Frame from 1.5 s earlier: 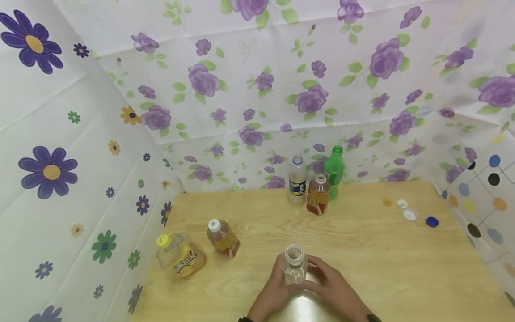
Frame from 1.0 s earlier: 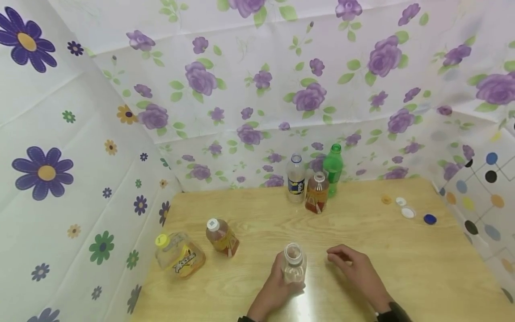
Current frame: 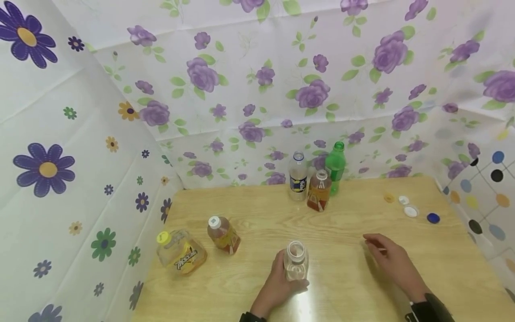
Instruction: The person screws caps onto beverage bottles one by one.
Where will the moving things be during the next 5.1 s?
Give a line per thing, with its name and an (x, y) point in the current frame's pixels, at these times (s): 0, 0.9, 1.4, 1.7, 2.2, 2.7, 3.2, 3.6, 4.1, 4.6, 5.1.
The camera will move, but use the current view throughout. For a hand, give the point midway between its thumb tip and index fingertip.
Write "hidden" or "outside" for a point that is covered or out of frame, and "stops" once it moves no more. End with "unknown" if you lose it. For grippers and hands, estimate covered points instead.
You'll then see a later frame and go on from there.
large white bottle cap: (411, 211) (411, 211) (411, 210) (410, 211) (410, 209) (406, 212) (404, 219) (402, 223) (402, 226) stops
right hand: (360, 236) (392, 224) (399, 215) (402, 209) (398, 205) (395, 209) (394, 215) (394, 220) (394, 222) (396, 222) (392, 223)

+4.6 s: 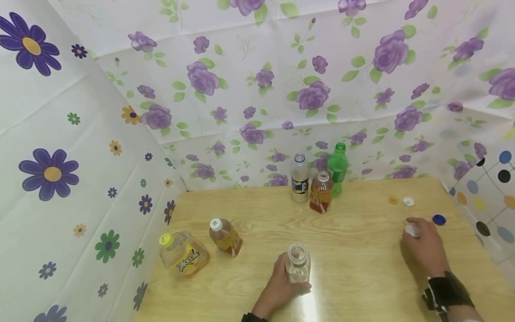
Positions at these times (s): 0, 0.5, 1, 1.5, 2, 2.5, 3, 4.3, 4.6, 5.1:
large white bottle cap: (411, 229) (408, 230) (394, 230) (394, 229) (386, 234) (369, 233) (344, 236) (313, 247) (306, 248) (300, 253)
right hand: (400, 223) (396, 225) (385, 227) (382, 223) (371, 229) (354, 228) (331, 233) (302, 248) (296, 250) (290, 254)

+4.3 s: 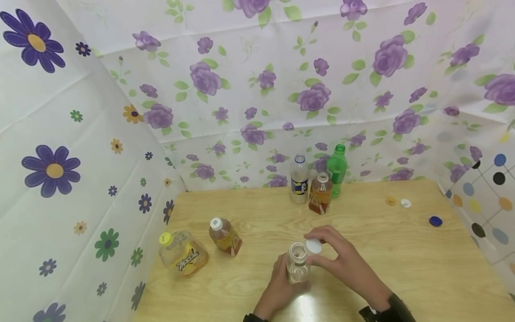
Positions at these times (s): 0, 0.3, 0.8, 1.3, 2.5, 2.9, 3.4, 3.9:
large white bottle cap: (314, 246) (307, 248) (300, 252) stops
right hand: (302, 247) (296, 250) (290, 253) (291, 252) (288, 252) stops

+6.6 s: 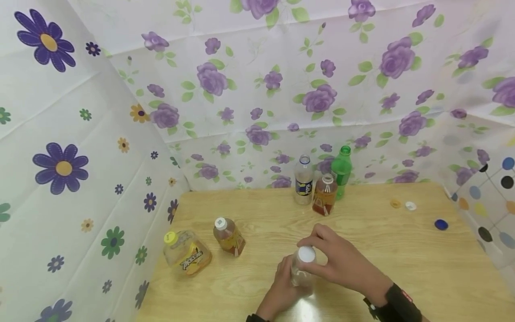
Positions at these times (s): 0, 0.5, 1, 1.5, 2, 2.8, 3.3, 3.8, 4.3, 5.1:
clear wide-mouth plastic bottle: (303, 270) (302, 270) (301, 271) (301, 271) (302, 268) (307, 271) (310, 269) (311, 267) stops
large white bottle cap: (307, 254) (303, 253) (301, 253) (302, 255) (305, 248) (318, 257) (322, 252) (323, 245) (330, 243) (327, 250)
right hand: (295, 254) (292, 255) (290, 253) (289, 253) (293, 248) (305, 250) (313, 246) (317, 238) (320, 237) (316, 243)

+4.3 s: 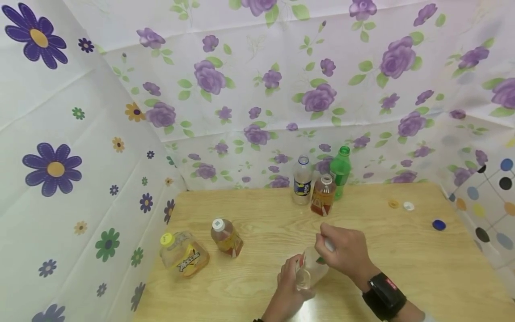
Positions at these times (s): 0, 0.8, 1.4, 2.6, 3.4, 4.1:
clear wide-mouth plastic bottle: (312, 266) (310, 265) (302, 263) (276, 255) (274, 253) (244, 249)
large white bottle cap: (329, 244) (327, 251) (318, 251) (273, 239) (269, 237) (236, 233)
left hand: (305, 270) (305, 266) (296, 260) (274, 250) (272, 249) (244, 248)
right hand: (319, 238) (315, 245) (305, 245) (323, 253) (340, 254) (355, 243)

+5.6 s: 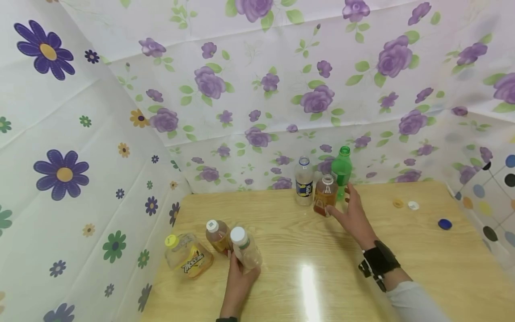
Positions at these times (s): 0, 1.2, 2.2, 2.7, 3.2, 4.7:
large white bottle cap: (238, 234) (238, 233) (227, 235) (227, 233) (234, 233) (234, 233)
uncapped amber tea bottle: (325, 197) (326, 214) (329, 223) (328, 227) (324, 234) (299, 265)
left hand: (248, 253) (244, 251) (238, 261) (245, 266) (260, 270) (298, 263)
right hand: (333, 192) (325, 208) (329, 217) (328, 222) (322, 228) (303, 260)

